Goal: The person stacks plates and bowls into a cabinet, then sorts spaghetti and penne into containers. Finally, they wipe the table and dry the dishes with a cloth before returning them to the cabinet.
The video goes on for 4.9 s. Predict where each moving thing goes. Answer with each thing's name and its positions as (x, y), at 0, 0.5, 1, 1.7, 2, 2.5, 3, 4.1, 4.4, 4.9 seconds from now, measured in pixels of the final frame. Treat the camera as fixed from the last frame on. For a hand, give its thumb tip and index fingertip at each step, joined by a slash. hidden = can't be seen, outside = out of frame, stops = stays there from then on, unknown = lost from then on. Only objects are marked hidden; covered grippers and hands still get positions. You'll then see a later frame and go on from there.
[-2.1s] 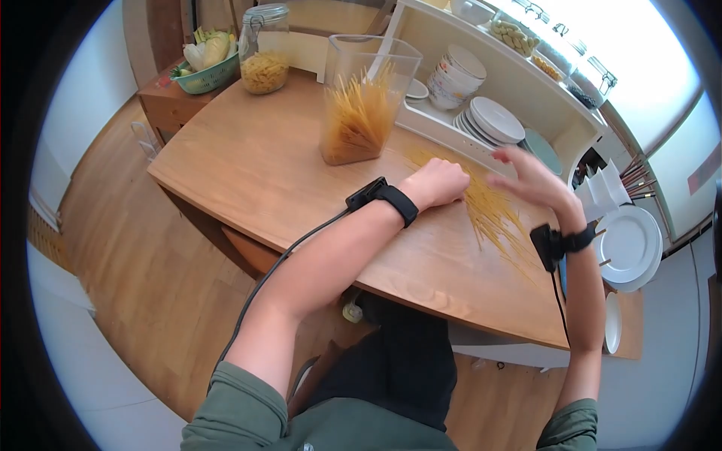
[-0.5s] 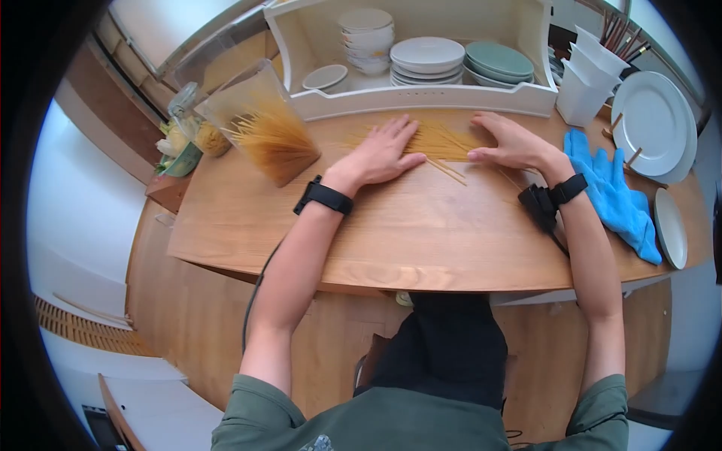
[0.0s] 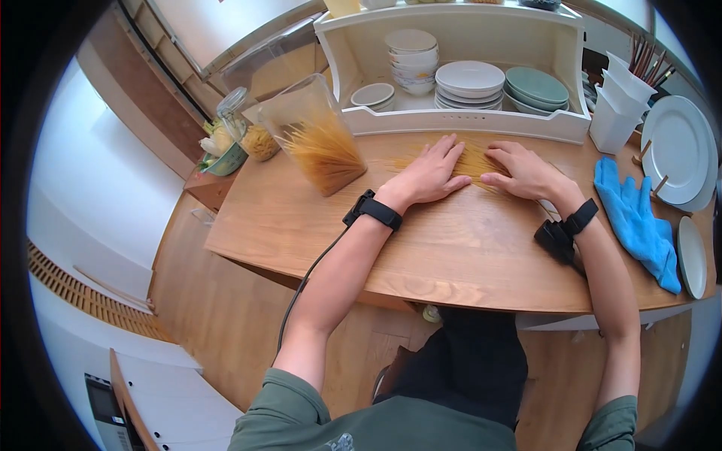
loose dry spaghetti strands: (475, 165) (473, 168) (479, 166) (482, 164) (490, 162) (489, 156) (476, 159) (466, 166) stops
bunch of dry spaghetti: hidden hidden hidden hidden hidden hidden (479, 155) (478, 133) (490, 140) (489, 140)
left hand: (469, 179)/(460, 143) (470, 180)/(463, 142) (468, 178)/(463, 150) (470, 171)/(471, 153) (479, 172)/(480, 153) (484, 165)/(476, 152) (473, 152)/(469, 146) (465, 137)/(463, 131) (474, 145)/(472, 139) (480, 149)/(475, 142)
right hand: (485, 178)/(491, 153) (488, 192)/(485, 159) (493, 178)/(488, 163) (492, 175)/(491, 161) (493, 170)/(492, 159) (492, 161)/(493, 154) (494, 167)/(497, 156) (499, 151)/(500, 132) (495, 151)/(491, 141) (504, 133)/(499, 140)

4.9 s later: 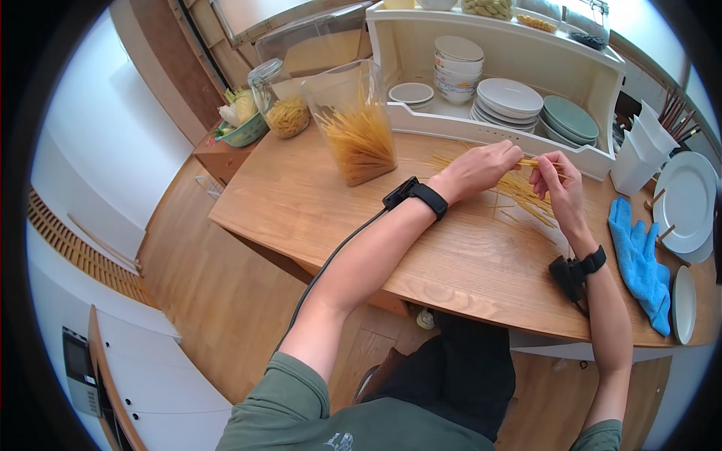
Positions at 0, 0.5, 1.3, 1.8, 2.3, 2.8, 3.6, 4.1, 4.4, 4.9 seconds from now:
loose dry spaghetti strands: (516, 189) (516, 189) (516, 189) (516, 189) (516, 189) (516, 189) (516, 189) (516, 189) (535, 197) (504, 179)
bunch of dry spaghetti: (525, 162) (526, 165) (422, 44) (290, 16) (310, 59) (315, 39) hidden hidden hidden hidden
left hand: (514, 168)/(511, 161) (518, 174)/(510, 166) (438, 48)/(439, 58) outside/(303, 9) (310, 25)/(318, 34) (316, 43)/(328, 50) (317, 53)/(323, 55) (470, 200)/(457, 157) (488, 184)/(460, 148) (482, 180)/(459, 148)
right hand: (541, 159)/(535, 164) (539, 160)/(534, 163) (537, 163)/(531, 157) (527, 174)/(522, 167) (525, 176)/(521, 168) (525, 176)/(519, 169) (541, 165)/(539, 165) (555, 186)/(563, 174) (553, 180)/(556, 169) (515, 169)/(515, 157)

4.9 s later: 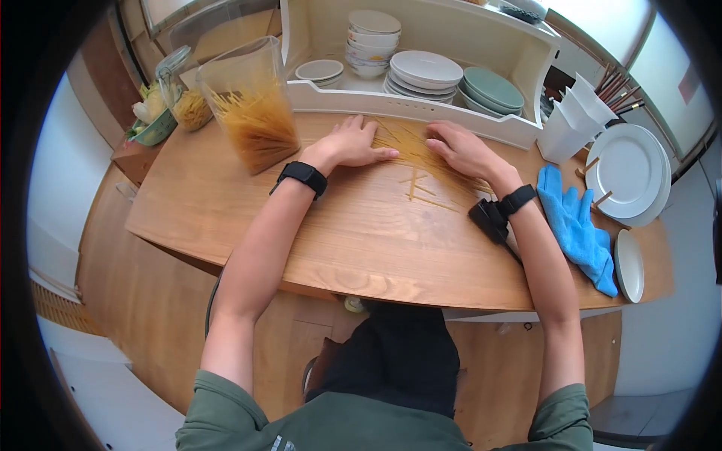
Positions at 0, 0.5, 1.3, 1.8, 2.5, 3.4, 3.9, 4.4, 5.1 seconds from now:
loose dry spaghetti strands: (413, 150) (393, 149) (424, 167) (426, 164) (420, 157) (425, 152) (428, 150) (426, 157) (426, 157)
bunch of dry spaghetti: hidden hidden hidden hidden hidden hidden (456, 149) (461, 136) (413, 49)
left hand: (395, 154)/(370, 123) (395, 174)/(379, 129) (409, 184)/(391, 132) (414, 191)/(400, 138) (408, 165)/(391, 133) unknown
right hand: (431, 141)/(431, 129) (417, 134)/(413, 125) (475, 279)/(499, 207) (452, 194)/(474, 147) (448, 170)/(454, 153) (449, 158)/(455, 155) (472, 156)/(469, 153) (463, 142)/(468, 145) (409, 48)/(424, 68)

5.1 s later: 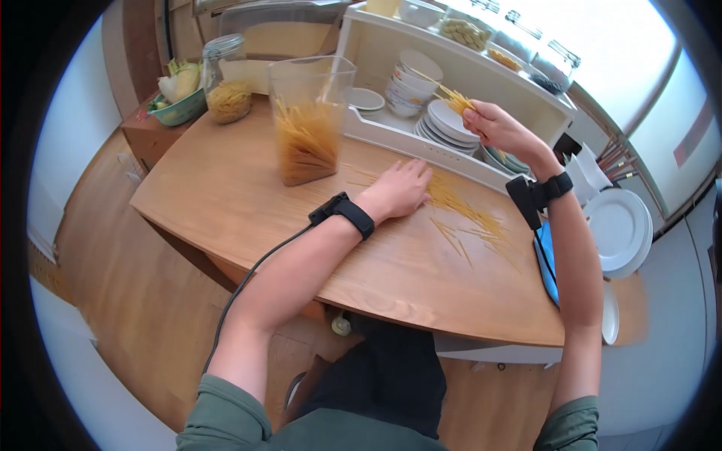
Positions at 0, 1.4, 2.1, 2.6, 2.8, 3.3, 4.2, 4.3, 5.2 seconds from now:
loose dry spaghetti strands: (453, 203) (453, 203) (453, 203) (462, 204) (476, 213) (487, 217) (501, 223) (500, 224) (482, 214)
bunch of dry spaghetti: (465, 108) (308, 84) hidden hidden hidden hidden hidden hidden hidden
bunch of dry spaghetti: hidden hidden hidden hidden hidden hidden (454, 193) (453, 189) (432, 98)
left hand: (426, 199)/(427, 171) (437, 205)/(434, 176) (430, 207)/(422, 171) (431, 207)/(430, 169) (442, 209)/(452, 176) (444, 202)/(452, 178) (453, 199)/(441, 189) (451, 195)/(438, 186) (440, 103)/(422, 112)
right hand: (462, 107)/(469, 127) (313, 74)/(308, 72) (439, 95)/(441, 91) (513, 182)/(503, 186) (510, 185)/(502, 191) (507, 186)/(502, 190) unknown

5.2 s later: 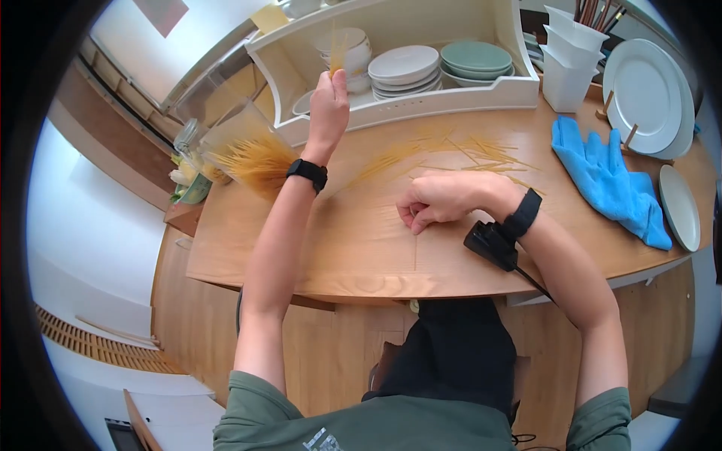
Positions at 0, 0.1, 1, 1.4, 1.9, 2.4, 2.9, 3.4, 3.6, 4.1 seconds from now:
bunch of dry spaghetti: (336, 70) (311, 59) (188, 78) (192, 85) (189, 97) (194, 108) (215, 118) hidden hidden hidden
left hand: (343, 69)/(341, 86) (319, 58)/(324, 76) (187, 69)/(197, 83) (191, 76)/(202, 91) (185, 89)/(197, 95) (185, 92)/(195, 95) (194, 95)/(193, 91) (203, 101)/(212, 102) (203, 95)/(225, 98) (229, 150)/(212, 128)
right hand: (418, 233)/(415, 224) (415, 226)/(417, 218) (418, 205)/(424, 199) stops

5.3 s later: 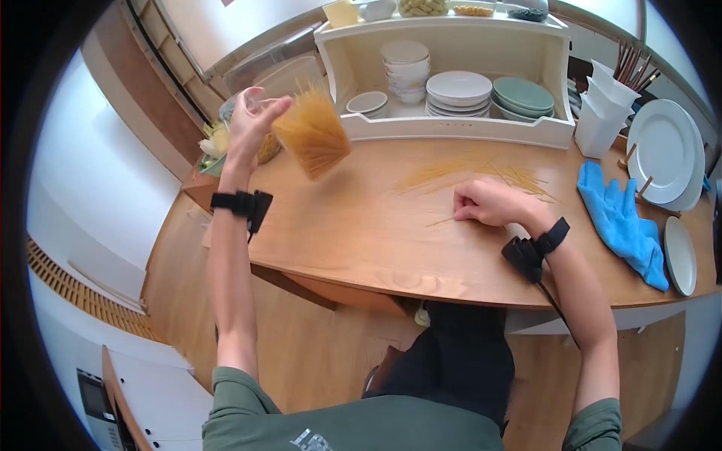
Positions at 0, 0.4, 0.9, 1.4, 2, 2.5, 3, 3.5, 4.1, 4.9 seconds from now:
clear plastic spaghetti container: (300, 118) (304, 119) (320, 136) (338, 139) stops
bunch of dry spaghetti: hidden hidden hidden hidden hidden hidden hidden (457, 173) (456, 167) (426, 115)
left hand: (288, 110)/(261, 101) (289, 107)/(267, 98) (306, 119)/(285, 102) (386, 156)/(355, 107) (459, 188)/(426, 141) (456, 182)/(459, 158) (434, 188)/(428, 171) (438, 177)/(436, 176) (439, 170)/(437, 167) (426, 125)/(422, 122)
right hand: (459, 223)/(463, 218) (459, 222)/(464, 217) (461, 211)/(465, 209) (464, 194)/(472, 191) (475, 189)/(482, 185) (484, 182)/(491, 179) (518, 160)/(532, 161) (493, 177)/(497, 167) stops

